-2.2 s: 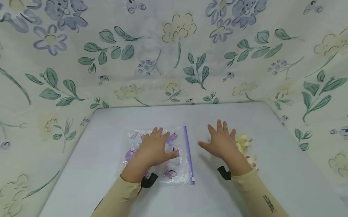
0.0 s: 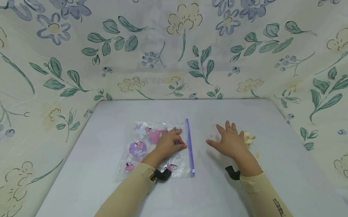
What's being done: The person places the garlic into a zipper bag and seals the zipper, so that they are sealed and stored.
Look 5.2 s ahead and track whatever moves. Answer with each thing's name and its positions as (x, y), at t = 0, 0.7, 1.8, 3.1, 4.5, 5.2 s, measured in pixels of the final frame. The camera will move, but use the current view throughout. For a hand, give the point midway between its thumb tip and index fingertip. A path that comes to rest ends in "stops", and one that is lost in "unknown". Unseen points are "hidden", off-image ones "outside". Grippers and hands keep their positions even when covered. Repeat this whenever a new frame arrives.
clear zipper bag with purple zip: (158, 149) (157, 149) (158, 145) (156, 143) (161, 144) (156, 137)
left hand: (176, 146) (174, 146) (167, 135) (161, 133) (147, 125) (143, 122)

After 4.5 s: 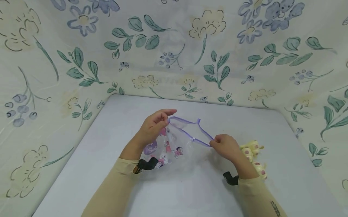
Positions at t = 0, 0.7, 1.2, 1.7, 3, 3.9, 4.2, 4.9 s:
clear zipper bag with purple zip: (173, 143) (169, 136) stops
pale garlic bulb: (259, 170) (259, 170) (259, 170) (259, 170) (258, 170) (262, 164) (260, 155) (249, 142)
right hand: (203, 145) (236, 138) (261, 145) (257, 150) (247, 158) (253, 152) (252, 144) (241, 132)

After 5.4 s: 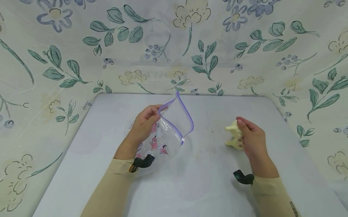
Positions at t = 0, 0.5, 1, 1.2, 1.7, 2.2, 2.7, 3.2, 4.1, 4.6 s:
pale garlic bulb: (235, 128) (232, 127) (229, 126) (227, 126) (224, 124) (221, 124) (218, 123) (214, 122) (207, 122) (204, 122)
right hand: (227, 118) (223, 117) (220, 116) (219, 115) (216, 114) (213, 113) (210, 112) (205, 112) (199, 112) (196, 111)

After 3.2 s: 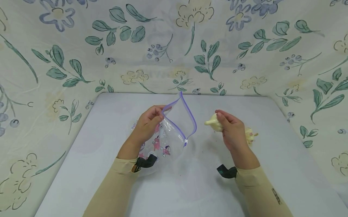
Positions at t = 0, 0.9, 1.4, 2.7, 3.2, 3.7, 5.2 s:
pale garlic bulb: (216, 122) (209, 122) (206, 122) (201, 121) (199, 121) (198, 120) (192, 119)
right hand: (208, 112) (201, 112) (198, 112) (194, 111) (192, 110) (190, 110) (185, 109)

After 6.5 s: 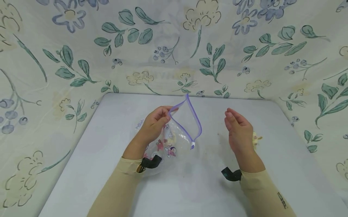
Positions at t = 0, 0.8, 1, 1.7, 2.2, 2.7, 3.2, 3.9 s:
right hand: (218, 110) (258, 118) (260, 118) (259, 122) (257, 122) (254, 125) (250, 128) (246, 130)

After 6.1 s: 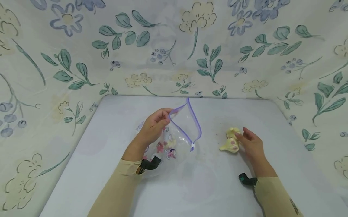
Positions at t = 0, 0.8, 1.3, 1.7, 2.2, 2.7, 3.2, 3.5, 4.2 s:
pale garlic bulb: (232, 145) (231, 145) (232, 144) (233, 142) (240, 137) (240, 132) (235, 129) (232, 127) (225, 124)
right hand: (230, 130) (223, 138) (225, 137) (226, 136) (232, 131) (231, 127) (227, 124) (224, 121) (219, 119)

